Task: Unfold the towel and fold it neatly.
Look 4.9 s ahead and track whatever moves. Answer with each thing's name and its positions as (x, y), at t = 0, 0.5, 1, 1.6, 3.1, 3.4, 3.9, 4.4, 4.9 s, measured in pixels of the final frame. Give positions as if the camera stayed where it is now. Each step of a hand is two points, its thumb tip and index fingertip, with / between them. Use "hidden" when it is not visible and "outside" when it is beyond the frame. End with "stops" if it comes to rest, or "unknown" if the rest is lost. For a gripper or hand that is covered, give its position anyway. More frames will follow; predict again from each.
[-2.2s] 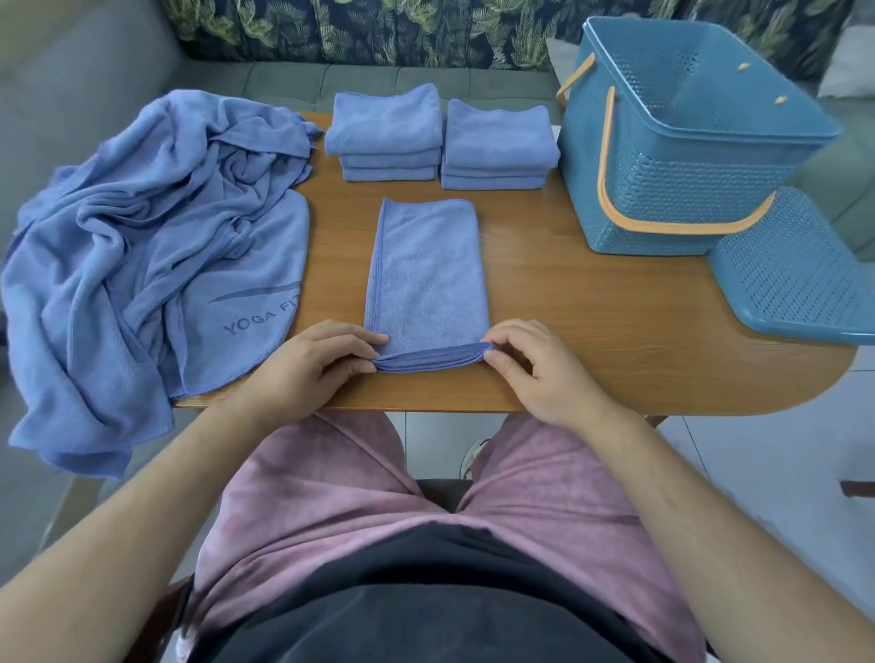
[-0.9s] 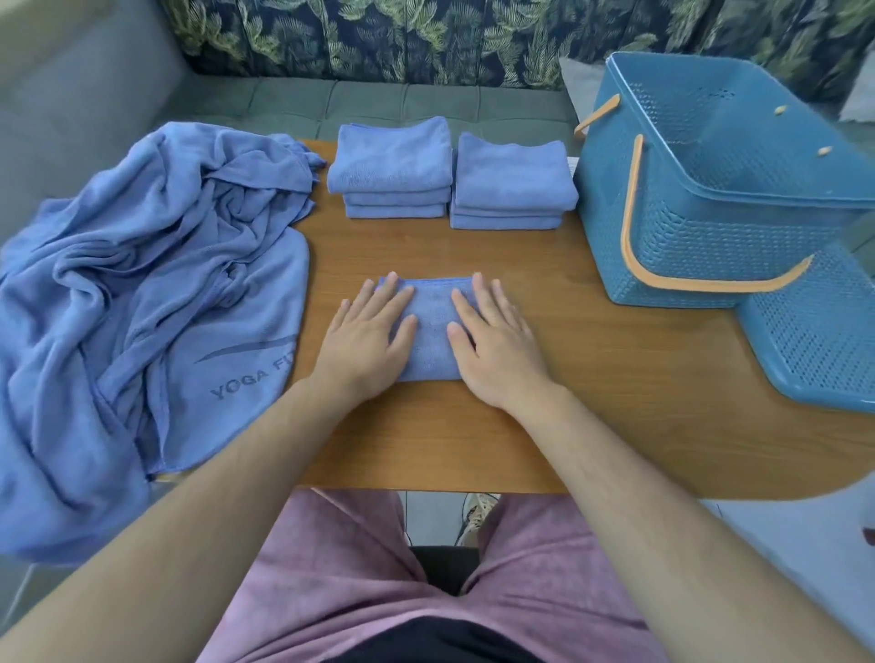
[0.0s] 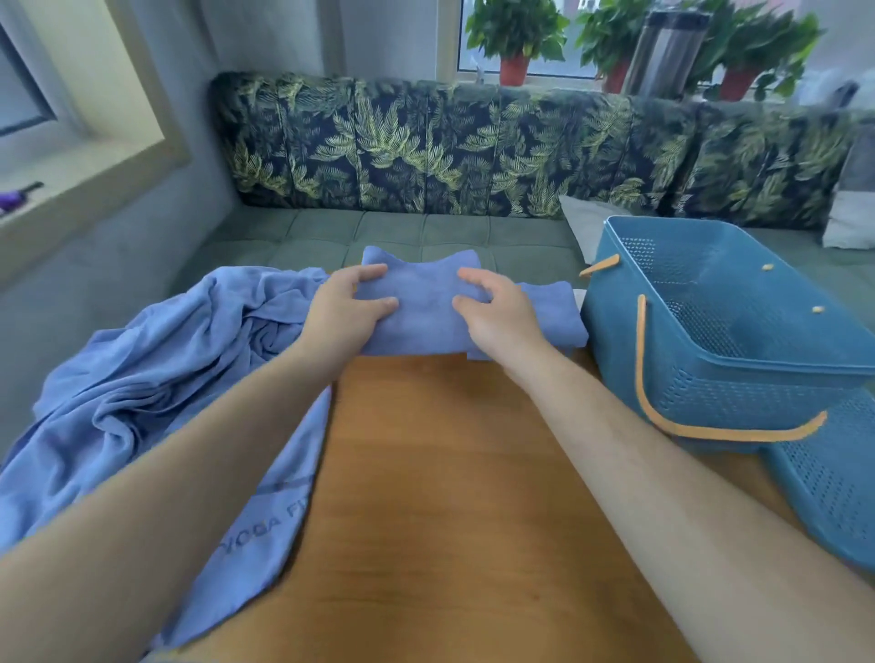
blue towel: (421, 303) (415, 293) (414, 279) (413, 290) stops
blue towel with Yoga Fitness logo: hidden hidden hidden (204, 343) (472, 481) (462, 486) (442, 471) (434, 489) (463, 337)
left hand: (393, 300)/(382, 266) (391, 287)/(384, 277) (380, 285)/(391, 280) (172, 341)/(154, 328) (467, 448)/(441, 432) (447, 464)/(428, 479) (416, 373)/(397, 382) (404, 432)/(397, 431) (315, 223)/(333, 223)
right hand: (462, 296)/(460, 267) (442, 286)/(446, 276) (394, 282)/(393, 278) (220, 338)/(235, 347) (549, 492)/(569, 488) (563, 470)/(576, 494) (557, 417)/(565, 404) (572, 470)/(572, 482) (666, 234)/(663, 233)

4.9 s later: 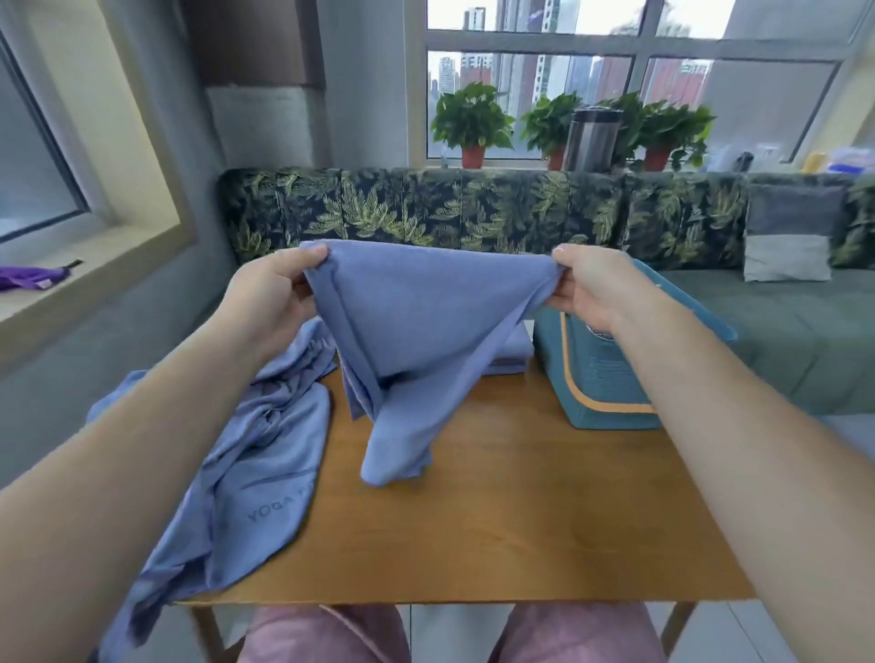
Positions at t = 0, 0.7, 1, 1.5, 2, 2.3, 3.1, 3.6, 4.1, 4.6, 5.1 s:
blue towel with Yoga Fitness logo: (424, 328) (427, 370) (437, 397) (439, 387) (444, 463) (443, 463) (441, 473) (440, 476) (440, 483) (439, 482) (440, 469)
left hand: (325, 257)/(336, 257) (317, 221)/(316, 198) (336, 242)/(334, 229) (341, 408)/(341, 401) (364, 517)/(355, 507) (356, 527)/(356, 514) (359, 515)/(359, 507) (386, 407)/(366, 407) (379, 386)/(375, 391) (373, 387)/(368, 393) (366, 371)/(371, 373)
right hand: (549, 256)/(545, 254) (585, 208)/(568, 212) (557, 231)/(546, 238) (545, 398)/(542, 394) (537, 513)/(537, 513) (542, 513)/(542, 514) (523, 502)/(520, 487) (488, 432)/(492, 437) (505, 392)/(508, 388) (508, 401)/(511, 399) (514, 385)/(512, 382)

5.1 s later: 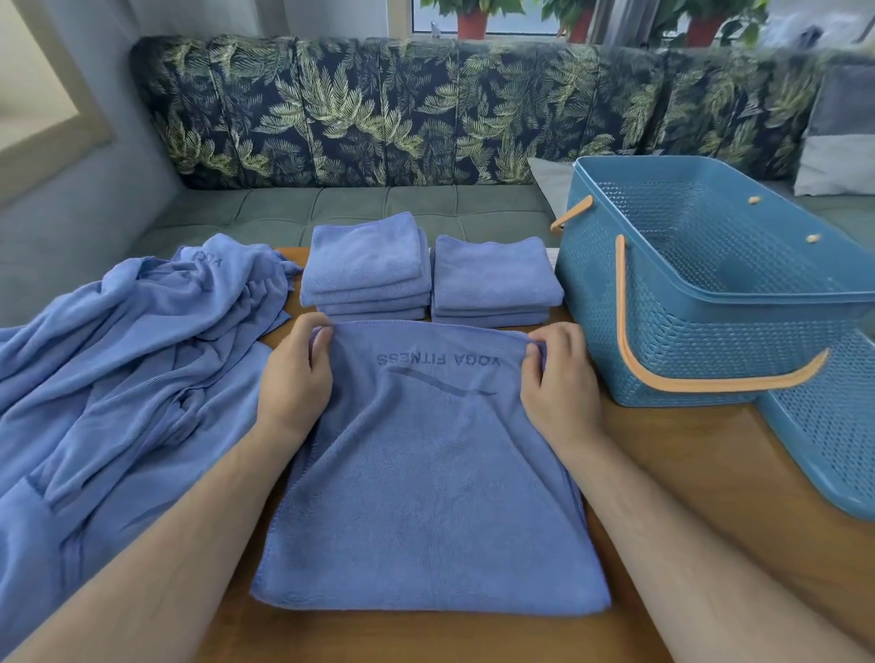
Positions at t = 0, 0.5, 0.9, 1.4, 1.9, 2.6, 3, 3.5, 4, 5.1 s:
blue towel with Yoga Fitness logo: (432, 468) (430, 470) (434, 503) (435, 491) (433, 469) (429, 492) (429, 491) (432, 496) (425, 483) (406, 513)
left hand: (324, 331)/(332, 333) (330, 342)/(334, 350) (336, 468)/(331, 479) (351, 419)/(348, 401) (361, 399)/(356, 384) (353, 504)/(344, 508) (350, 506)/(343, 506) (315, 351)/(313, 369) (336, 350)/(334, 353) (218, 355)/(190, 351)
right hand: (537, 348)/(534, 344) (521, 358)/(517, 354) (534, 453)/(546, 447) (556, 435)/(534, 416) (544, 405)/(526, 388) (527, 466)/(528, 471) (522, 465)/(521, 466) (558, 350)/(564, 371) (516, 347)/(520, 354) (607, 398)/(637, 402)

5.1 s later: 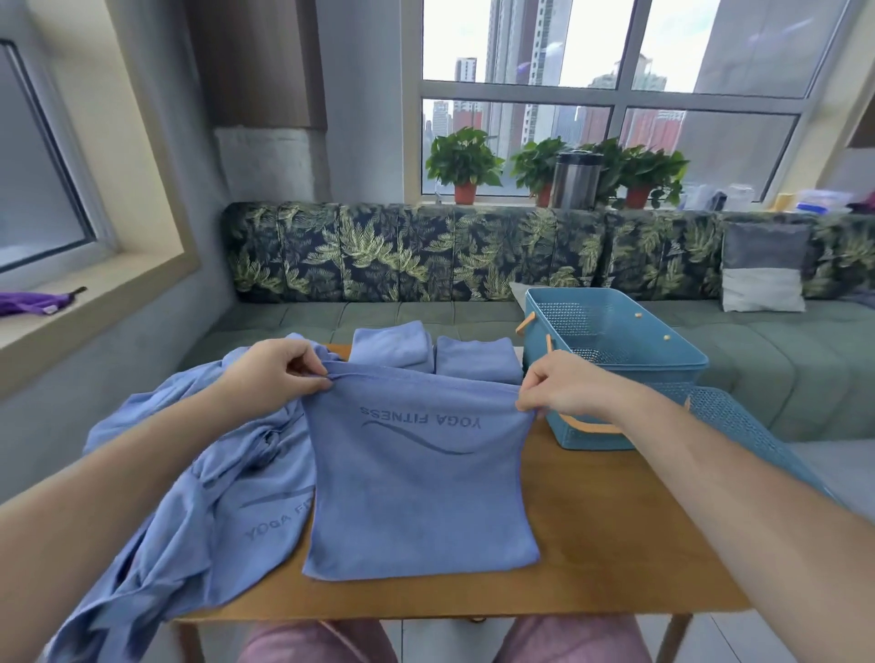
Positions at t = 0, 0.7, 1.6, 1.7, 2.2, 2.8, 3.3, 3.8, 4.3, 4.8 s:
blue towel with Yoga Fitness logo: (420, 472) (422, 447) (437, 323) (434, 367) (433, 476) (434, 481) (434, 465) (430, 467) (426, 466) (437, 486)
left hand: (325, 388)/(315, 382) (298, 339)/(291, 336) (324, 294)/(324, 296) (326, 357)/(323, 358) (329, 514)/(329, 517) (344, 438)/(343, 445) (358, 420)/(354, 425) (415, 445)/(413, 424) (399, 446)/(402, 419) (400, 502)/(397, 492)
right hand: (524, 409)/(539, 411) (554, 358)/(567, 349) (548, 311)/(544, 308) (546, 364)/(542, 363) (543, 509)/(539, 507) (529, 444)/(524, 447) (508, 425)/(508, 426) (446, 444)/(450, 422) (444, 450)/(446, 431) (458, 503)/(446, 495)

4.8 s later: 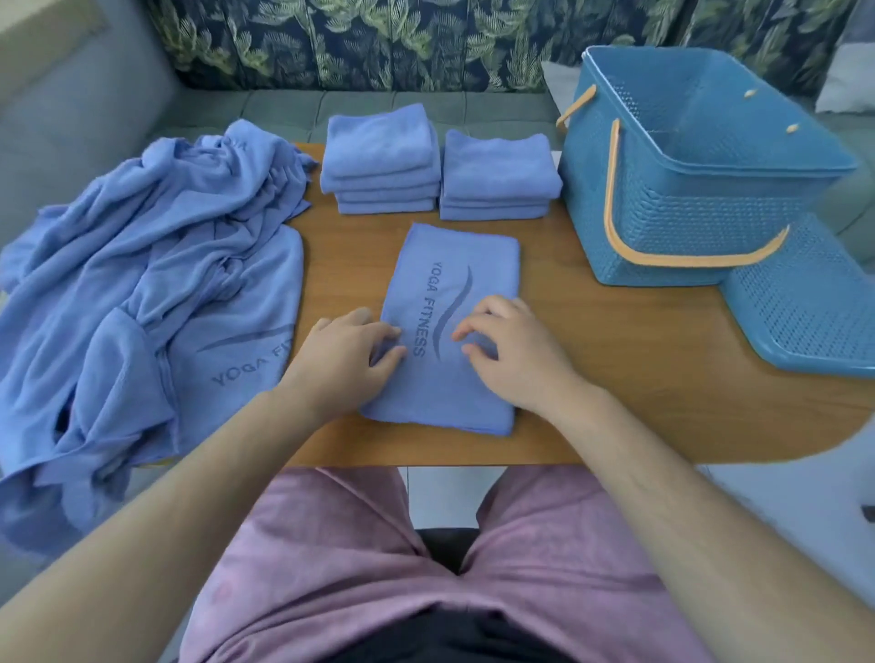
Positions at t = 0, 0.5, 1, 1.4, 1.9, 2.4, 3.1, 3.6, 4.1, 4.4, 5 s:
blue towel with Yoga Fitness logo: (444, 328) (450, 336) (450, 342) (440, 323) (438, 312) (438, 311) (484, 161) (493, 153) (502, 139) (507, 153) (507, 153)
left hand: (399, 347)/(396, 333) (380, 439)/(396, 406) (381, 391)/(378, 399) (378, 267)/(382, 286) (389, 243)/(383, 252) (414, 295)/(400, 264) (439, 158)/(454, 121) (457, 143)/(464, 147) (486, 147)/(482, 142) (398, 140)/(401, 155) (118, 201)/(104, 183)
right hand: (470, 348)/(456, 338) (537, 438)/(503, 414) (528, 409)/(520, 411) (512, 282)/(510, 302) (501, 265)/(502, 262) (474, 310)/(487, 280) (541, 159)/(546, 105) (526, 165)/(535, 141) (497, 155)/(504, 127) (418, 153)/(415, 134) (198, 187)/(197, 175)

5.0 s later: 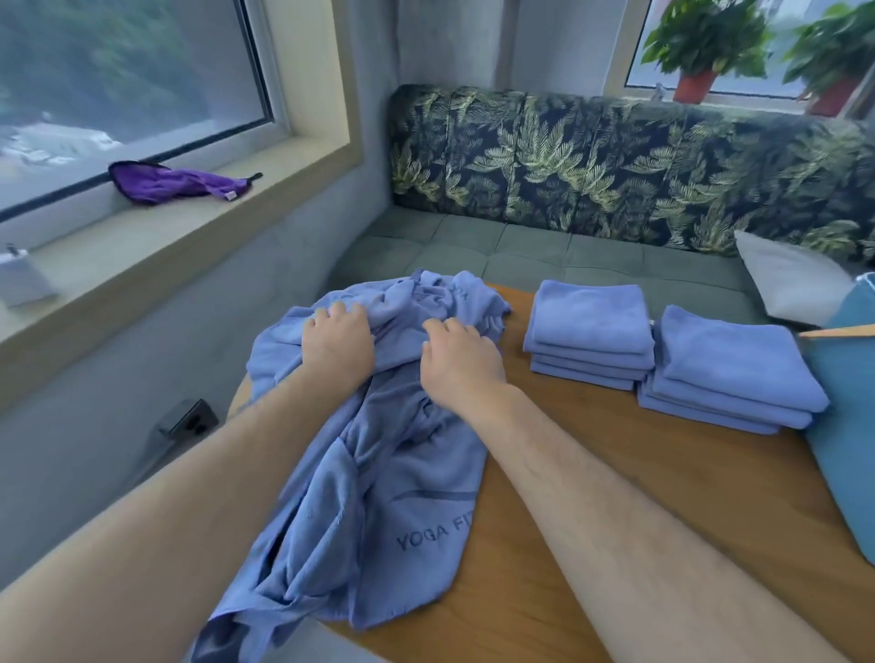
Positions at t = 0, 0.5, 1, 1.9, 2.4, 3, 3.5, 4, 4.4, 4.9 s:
blue towel: (399, 335) (444, 335) (532, 350) (689, 578) (716, 593) (703, 578) (634, 573) (671, 561) (839, 417) outside
left hand: (360, 331)/(354, 313) (446, 345)/(448, 353) (538, 310)/(526, 316) (709, 510)/(683, 527) (767, 491)/(762, 484) (697, 443)/(691, 462) (613, 482)/(633, 487) (636, 380)/(634, 382) (655, 150)/(629, 132) (708, 89)/(725, 26)
right hand: (432, 341)/(430, 326) (450, 321)/(458, 353) (598, 296)/(609, 321) outside (837, 517)/(843, 540) outside/(862, 524) (769, 606)/(754, 567) outside outside unknown

